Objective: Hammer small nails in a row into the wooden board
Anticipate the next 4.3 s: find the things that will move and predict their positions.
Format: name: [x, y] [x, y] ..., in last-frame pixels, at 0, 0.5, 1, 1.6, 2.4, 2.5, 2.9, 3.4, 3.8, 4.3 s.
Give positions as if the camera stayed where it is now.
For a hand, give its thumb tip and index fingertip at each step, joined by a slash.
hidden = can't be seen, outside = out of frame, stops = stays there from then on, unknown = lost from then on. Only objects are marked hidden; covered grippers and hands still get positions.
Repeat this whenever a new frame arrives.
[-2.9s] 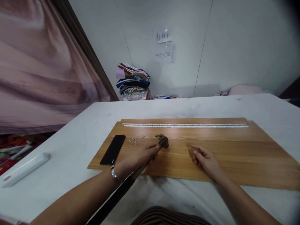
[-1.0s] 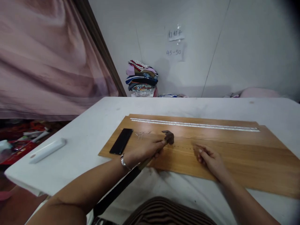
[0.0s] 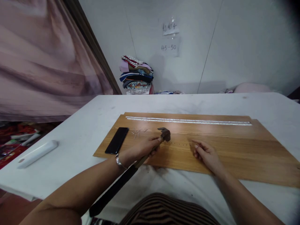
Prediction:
claw hammer with yellow and black handle: [135, 167] [136, 167] [135, 168] [140, 150] [200, 147] [200, 150] [211, 164] [205, 172] [205, 171] [202, 172]
left hand: [163, 139]/[163, 146] [162, 138]/[163, 145] [162, 139]/[162, 145] [163, 118]/[162, 125] [179, 109]/[178, 118] [179, 112]/[179, 120] [157, 139]/[156, 145] [155, 146]/[155, 147] stops
right hand: [194, 145]/[190, 141] [194, 145]/[190, 141] [194, 146]/[190, 141] [193, 146]/[190, 142] [185, 125]/[175, 129] [183, 124]/[177, 128] [185, 139]/[184, 142] [178, 148]/[182, 153] [179, 147]/[183, 153] [177, 149]/[181, 154]

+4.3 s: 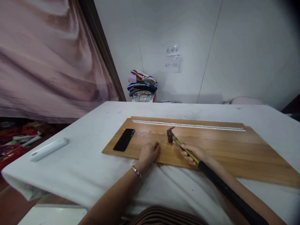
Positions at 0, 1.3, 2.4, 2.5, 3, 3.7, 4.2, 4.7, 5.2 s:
claw hammer with yellow and black handle: [202, 165] [200, 166] [201, 168] [200, 168] [200, 167] [200, 169] stops
right hand: [179, 146]/[183, 151] [179, 149]/[177, 146] [181, 150]/[178, 147] [180, 151]/[178, 148] [182, 150]/[180, 147] [181, 151]/[178, 148] stops

